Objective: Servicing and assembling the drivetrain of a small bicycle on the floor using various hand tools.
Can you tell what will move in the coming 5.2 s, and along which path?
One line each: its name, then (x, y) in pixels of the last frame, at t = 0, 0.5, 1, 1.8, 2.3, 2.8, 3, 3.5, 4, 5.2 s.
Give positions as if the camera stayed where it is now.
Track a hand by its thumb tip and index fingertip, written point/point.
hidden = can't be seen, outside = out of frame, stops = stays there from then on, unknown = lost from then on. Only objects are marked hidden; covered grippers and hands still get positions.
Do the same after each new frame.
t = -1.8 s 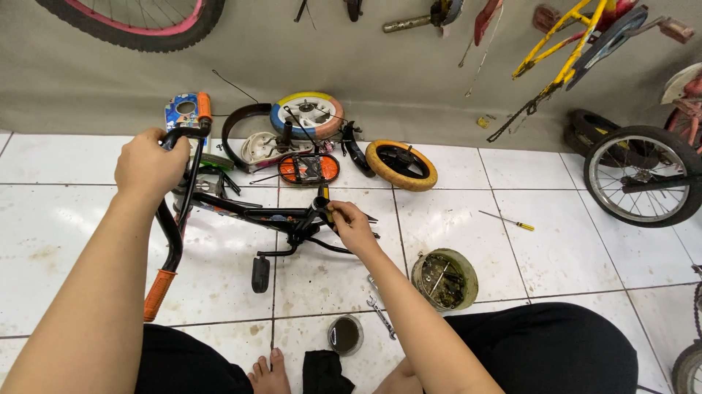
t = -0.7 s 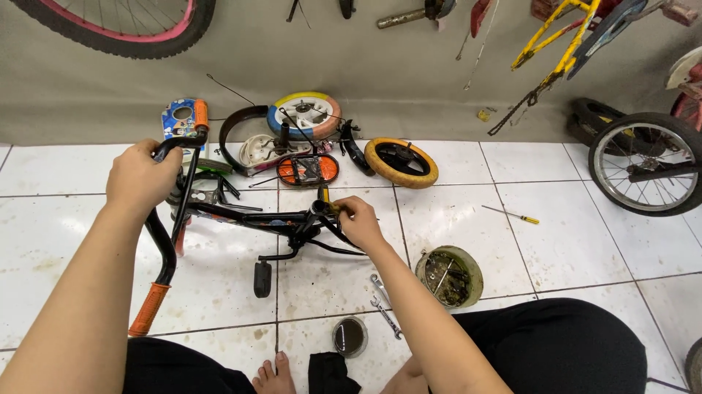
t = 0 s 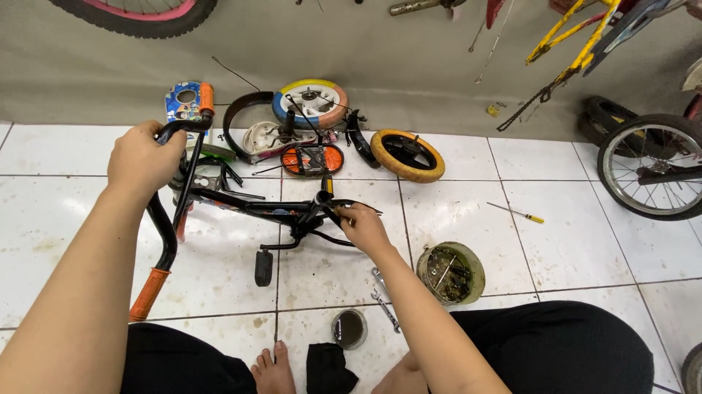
small dirty yellow-green sponge: (339, 216) (338, 206) (366, 234) (380, 242) (340, 200) (344, 198) (347, 195) (350, 199) (337, 209) (345, 225)
left hand: (178, 137)/(170, 142) (179, 138)/(169, 141) (179, 138)/(167, 137) (187, 160)/(177, 149) (195, 178)/(192, 169) (204, 212)/(216, 200) (198, 194)/(204, 178) (189, 175)/(191, 157) (183, 215)/(191, 210) (304, 231)/(292, 222)
right hand: (345, 218)/(337, 209) (342, 221)/(340, 215) (366, 240)/(366, 238) (381, 243)/(379, 241) (345, 202)/(342, 198) (351, 200)/(347, 195) (353, 198)/(349, 193) (356, 203)/(352, 200) (345, 209)/(338, 208) (349, 228)/(344, 217)

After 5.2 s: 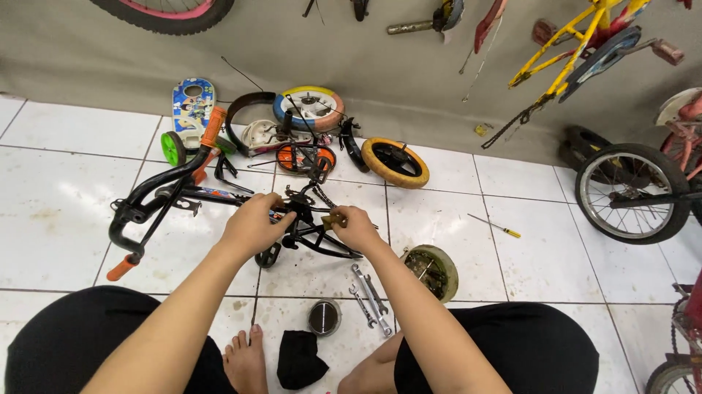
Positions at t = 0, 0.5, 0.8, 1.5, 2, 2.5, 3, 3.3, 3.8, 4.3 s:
small black bicycle frame with orange grips: (239, 200) (253, 204) (250, 204) (252, 214) (250, 220) stops
small dirty yellow-green sponge: (331, 220) (308, 229) (351, 223) (328, 228) (294, 228) (294, 222) (295, 224) (289, 240) (284, 237) (291, 237)
left hand: (291, 216)/(281, 208) (301, 228)/(280, 233) (300, 234)/(282, 242) (295, 248)/(280, 255) (337, 291)/(320, 273) (270, 345)/(248, 339) (344, 352)/(332, 324) (323, 355)/(314, 330) (293, 344)/(288, 325) (321, 359)/(314, 331)
right hand: (335, 223)/(331, 213) (313, 237)/(304, 232) (350, 227)/(344, 222) (327, 235)/(328, 234) (305, 233)/(300, 229) (300, 226)/(299, 225) (299, 230)/(299, 229) (297, 240)/(292, 240) (292, 237)/(287, 237) (301, 236)/(296, 236)

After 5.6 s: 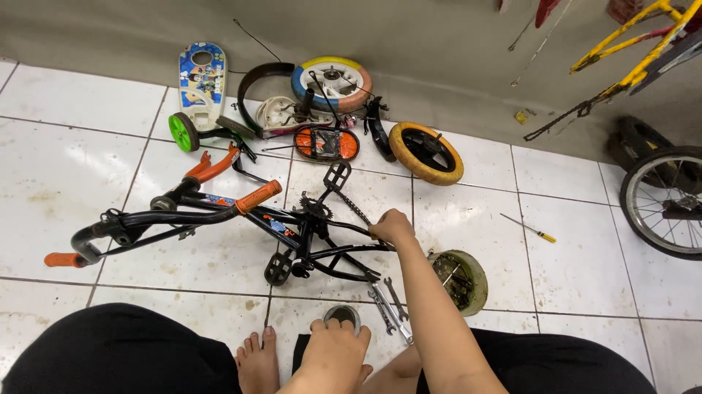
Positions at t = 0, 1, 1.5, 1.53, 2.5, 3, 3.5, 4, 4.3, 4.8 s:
small dirty yellow-green sponge: (375, 233) (339, 212) (390, 308) (385, 314) (345, 322) (345, 325) (346, 327) (347, 329) (346, 332) (342, 330)
left hand: (272, 338)/(264, 333) (376, 346)/(375, 312) (312, 237)/(309, 192) (299, 223)/(294, 178) (244, 197)/(233, 176) (236, 199)/(225, 179) (233, 194)/(218, 179) stops
right hand: (372, 235)/(377, 236) (340, 217)/(339, 213) (385, 304)/(388, 306) (383, 312)/(386, 313) (369, 334)/(361, 335) (359, 335)/(355, 335) (356, 336)/(352, 332) (353, 343)/(350, 343) (354, 343)/(351, 344) (357, 339)/(349, 344)

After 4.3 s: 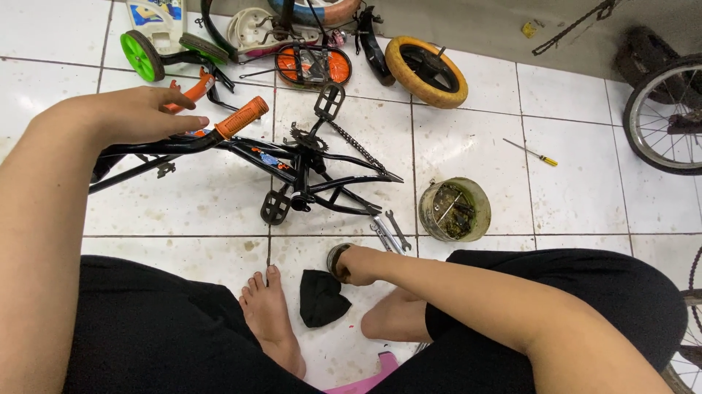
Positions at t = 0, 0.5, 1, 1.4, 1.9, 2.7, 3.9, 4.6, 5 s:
small black bicycle frame with orange grips: (245, 150) (242, 151) (241, 154) (242, 153) (245, 152) (249, 153) (250, 151) (248, 157) (232, 165)
left hand: (201, 127)/(181, 110) (197, 125)/(177, 109) (198, 124)/(179, 107) (198, 124)/(178, 109) (200, 123)/(180, 109) (203, 124)/(182, 108) (200, 128)/(183, 112) (201, 133)/(182, 117) (220, 142)/(186, 123)

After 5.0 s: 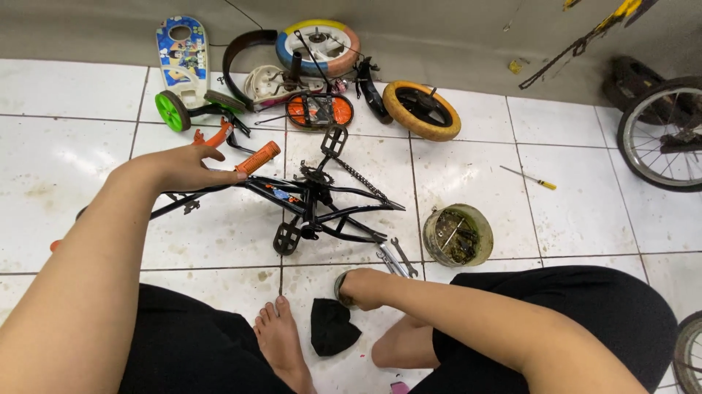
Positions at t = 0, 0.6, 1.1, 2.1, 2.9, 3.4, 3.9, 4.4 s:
small dirty yellow-green sponge: (344, 293) (364, 220) (324, 152) (318, 174) (337, 174) (326, 161) stops
left hand: (244, 174)/(216, 161) (261, 167)/(241, 149) (270, 172)/(261, 149) (282, 171)/(264, 157) (280, 172)/(267, 157) (283, 171)/(263, 165) stops
right hand: (355, 299)/(355, 299) (371, 238)/(366, 236) (325, 158)/(321, 153) (319, 175)/(319, 173) (337, 179)/(340, 177) (327, 170)/(326, 164) (325, 168)/(323, 163) (326, 161)/(324, 158)

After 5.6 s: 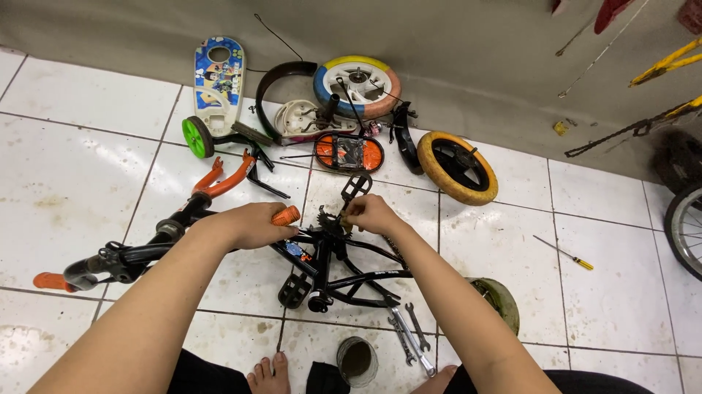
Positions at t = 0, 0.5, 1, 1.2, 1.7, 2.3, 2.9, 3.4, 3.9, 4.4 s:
small dirty yellow-green sponge: (347, 221) (327, 221) (320, 212) (331, 225) (347, 220) (331, 201) (319, 214) (341, 205) (348, 204) (355, 214)
right hand: (352, 219)/(348, 216) (334, 221)/(332, 218) (325, 216)/(317, 214) (335, 228)/(330, 225) (347, 222)/(344, 217) (335, 205)/(332, 200) (324, 215)/(319, 214) (344, 208)/(339, 205) (347, 212)/(344, 208) (357, 216)/(355, 214)

